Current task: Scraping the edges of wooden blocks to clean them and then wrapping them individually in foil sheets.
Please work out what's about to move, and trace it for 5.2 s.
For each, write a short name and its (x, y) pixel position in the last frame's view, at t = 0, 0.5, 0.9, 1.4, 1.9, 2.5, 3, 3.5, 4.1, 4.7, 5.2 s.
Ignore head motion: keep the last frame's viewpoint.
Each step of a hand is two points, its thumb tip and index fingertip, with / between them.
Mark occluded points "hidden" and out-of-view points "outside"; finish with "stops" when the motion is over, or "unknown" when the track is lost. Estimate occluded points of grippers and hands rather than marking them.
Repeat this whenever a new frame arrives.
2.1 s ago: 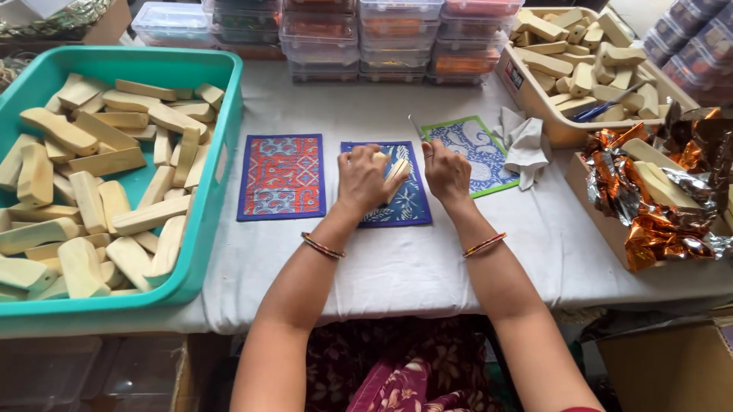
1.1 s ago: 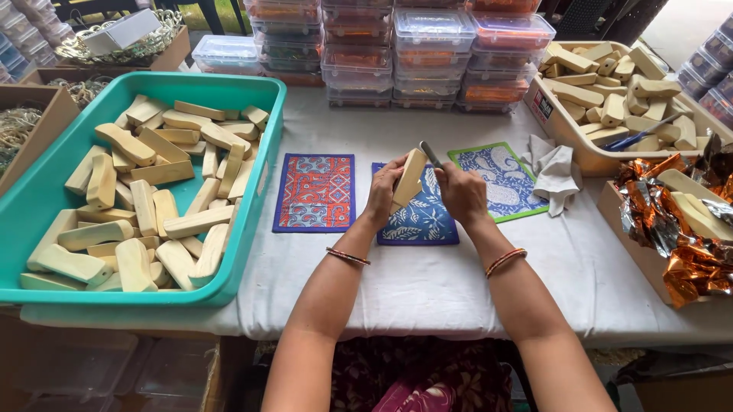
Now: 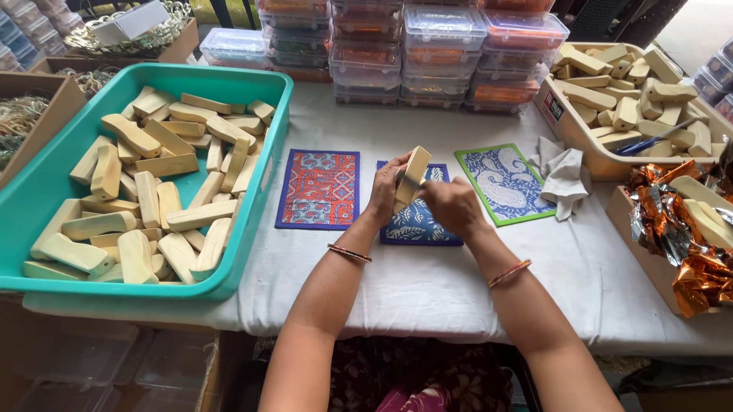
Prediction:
pale wooden block: (412, 175) (411, 174) (411, 178) (412, 176) (414, 176) (411, 175) (436, 207) (431, 220) stops
pale wooden block: (401, 205) (401, 205) (401, 205) (401, 205) (401, 205) (401, 205) (406, 186) (411, 170) (407, 170) (410, 174) (413, 175)
blue-handled scraping knife: (415, 184) (411, 190) (429, 165) (426, 174) (422, 178) (433, 164) (477, 140) (417, 185) (430, 162) (420, 179) (413, 184)
left hand: (402, 164)/(416, 153) (401, 164)/(415, 153) (402, 166)/(416, 155) (402, 166)/(415, 155) (403, 166)/(417, 155) (406, 164)/(415, 147) (441, 196)/(439, 187) (401, 161)/(413, 149) (369, 155)/(409, 146) (375, 155)/(414, 148) (377, 154)/(414, 150)
right hand: (418, 190)/(428, 194) (417, 196)/(425, 196) (432, 175)/(440, 183) (427, 179)/(437, 189) (426, 184)/(434, 191) (436, 172)/(440, 177) (482, 154)/(474, 163) (429, 185)/(439, 191) (425, 180)/(435, 187) (423, 184)/(435, 190) (421, 185)/(433, 190)

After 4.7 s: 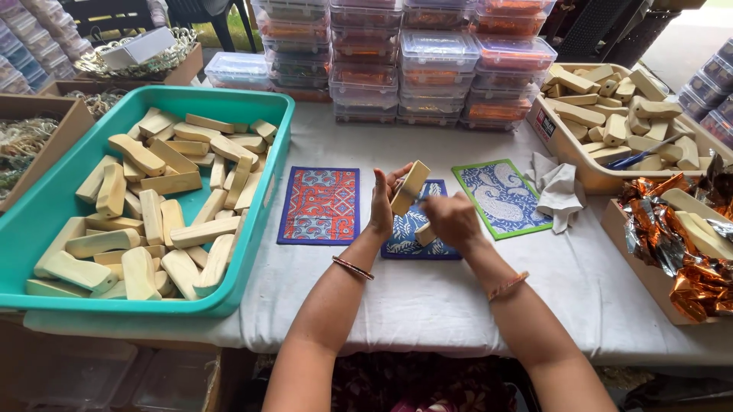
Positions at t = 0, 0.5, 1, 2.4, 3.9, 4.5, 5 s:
blue-handled scraping knife: (418, 195) (412, 199) (410, 202) (426, 179) (411, 206) (446, 167) (422, 187)
left hand: (375, 171)/(412, 164) (376, 170)/(412, 166) (376, 170)/(411, 165) (403, 181)/(411, 166) stops
right hand: (422, 199)/(433, 205) (420, 199)/(431, 205) (420, 200)/(433, 208) (422, 198)/(433, 207) (422, 203)/(431, 209) (444, 186)/(446, 195) (425, 198)/(434, 207)

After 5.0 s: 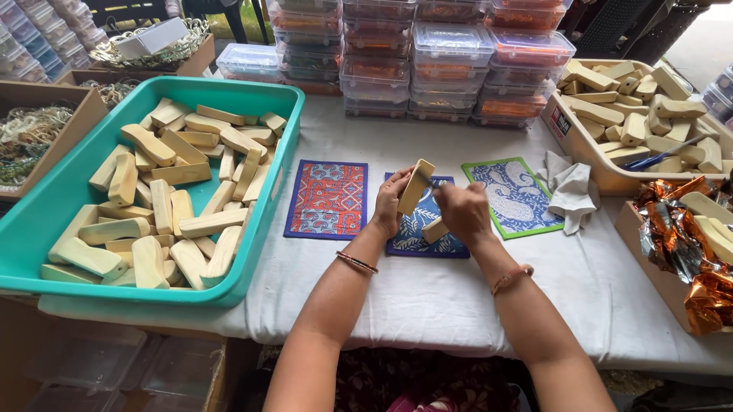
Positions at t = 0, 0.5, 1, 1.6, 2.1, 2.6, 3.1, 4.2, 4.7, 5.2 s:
pale wooden block: (438, 229) (438, 229) (440, 224) (421, 183) (427, 182) (424, 185) stops
pale wooden block: (416, 187) (418, 189) hidden hidden hidden (420, 202) stops
blue-handled scraping knife: (429, 181) (437, 182) (467, 161) (424, 197) (420, 202) (422, 198) (422, 202) (443, 171) (437, 175) (439, 185)
left hand: (407, 175)/(418, 166) (408, 174)/(422, 169) (446, 211)/(434, 200) (408, 176)/(422, 161) (414, 180)/(424, 160) (413, 179)/(426, 162) (397, 164)/(425, 161) (412, 176)/(416, 161) (408, 176)/(421, 171) (411, 178)/(421, 165)
right hand: (433, 192)/(441, 201) (435, 189)/(443, 198) (471, 175)/(472, 181) (432, 199)/(444, 204) (431, 199)/(441, 204) (434, 195)/(437, 201) (432, 197)/(439, 202) (450, 180)/(455, 190) (438, 193)/(442, 202) (441, 192)/(444, 202)

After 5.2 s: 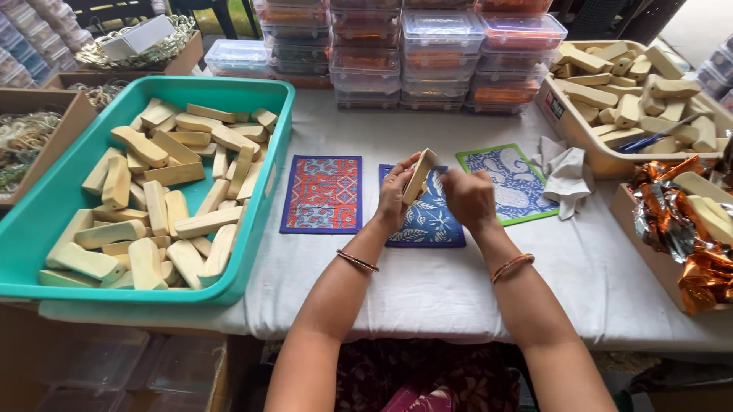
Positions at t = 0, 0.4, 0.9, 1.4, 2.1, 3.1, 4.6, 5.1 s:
pale wooden block: (419, 175) (416, 175) (419, 178) (418, 177) (414, 173) (428, 218) stops
pale wooden block: (420, 192) (420, 192) (420, 192) (420, 192) (420, 192) (408, 174) (411, 185) (408, 181)
blue-handled scraping knife: (439, 174) (420, 191) (420, 194) (422, 191) (432, 184) (436, 168) (412, 199) (425, 186)
left hand: (410, 169)/(420, 155) (408, 165)/(419, 154) (410, 168)/(424, 161) (406, 167)/(419, 160) (408, 164)/(415, 153) (402, 164)/(402, 150) (410, 166)/(416, 152) (408, 164)/(416, 153)
right hand: (441, 181)/(444, 191) (433, 187)/(443, 193) (434, 186)/(442, 193) (435, 185)/(446, 192) (437, 186)/(447, 193) (442, 176)/(449, 184) (427, 190)/(437, 199) (435, 187)/(444, 194)

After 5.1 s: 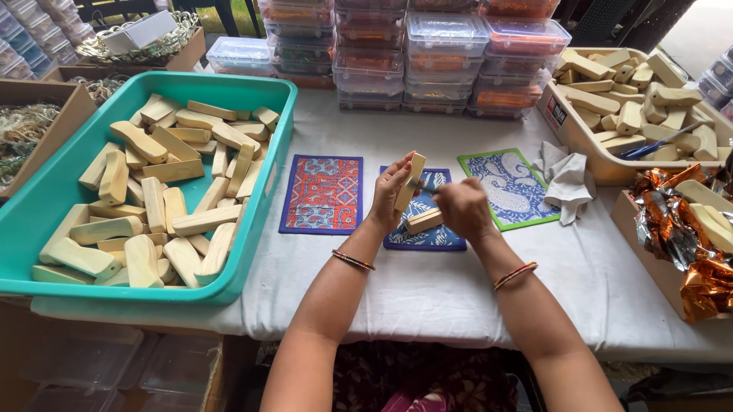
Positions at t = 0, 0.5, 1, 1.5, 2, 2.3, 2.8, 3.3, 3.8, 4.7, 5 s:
pale wooden block: (426, 220) (426, 220) (426, 220) (426, 220) (438, 209) (420, 170) (409, 199) (437, 173) (426, 189) (431, 190) (438, 188)
pale wooden block: (409, 182) (411, 183) (413, 185) (410, 194) (441, 202) (430, 161) (397, 167) (395, 173) (421, 195) (429, 184) (434, 183)
blue-handled scraping knife: (425, 188) (429, 184) (433, 188) (458, 154) (457, 151) (448, 155) (448, 170) (434, 188) (445, 179) (468, 160) (468, 160)
left hand: (408, 164)/(416, 154) (407, 165)/(421, 164) (406, 165)/(423, 164) (414, 167)/(415, 160) (446, 222)/(437, 196) (430, 167)/(427, 150) (387, 152)/(395, 145) (381, 155)/(375, 154) (418, 190)/(407, 170) (425, 207)/(426, 175) (427, 202)/(429, 181)
right hand: (435, 188)/(443, 195) (434, 186)/(444, 195) (439, 184)/(447, 194) (460, 167)/(463, 176) (464, 164)/(468, 172) (455, 170)/(459, 177) (450, 180)/(460, 186) (444, 180)/(448, 170) (429, 212)/(435, 187) (441, 201)/(438, 184) (438, 197)/(440, 179)

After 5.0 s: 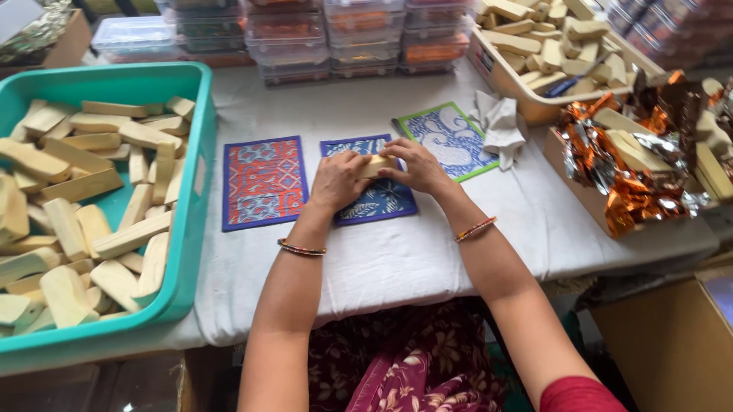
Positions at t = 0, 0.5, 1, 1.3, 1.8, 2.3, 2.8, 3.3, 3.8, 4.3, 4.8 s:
pale wooden block: (378, 167) (375, 165) (376, 161) (378, 162) (379, 161) (381, 160) (380, 160) (380, 159) (381, 162) (325, 121) (291, 116)
pale wooden block: (376, 160) (374, 158) (375, 154) (378, 155) (379, 153) (381, 152) (379, 152) (380, 152) (381, 154) (327, 109) (293, 101)
crinkled silver and copper foil sheet: hidden (678, 98) (678, 98) (711, 83) (726, 65) (709, 72) (712, 73) (684, 96) (688, 101) (434, 32) (361, 161)
left hand: (372, 180)/(370, 158) (370, 181)/(368, 154) (371, 176)/(367, 149) (374, 176)/(370, 150) (374, 176)/(371, 151) (375, 177)/(372, 150) (375, 176)/(372, 150) (376, 176)/(372, 149) (376, 176)/(373, 150) (337, 136)/(317, 116) (295, 127)/(260, 109)
right hand: (382, 173)/(381, 154) (564, 81)/(613, 54) (643, 91)/(654, 108) (688, 84)/(703, 99) (725, 78)/outside (721, 80)/outside (653, 121)/(663, 118) (703, 112)/(704, 108) outside (468, 70)/(470, 58) (390, 166)/(376, 163)

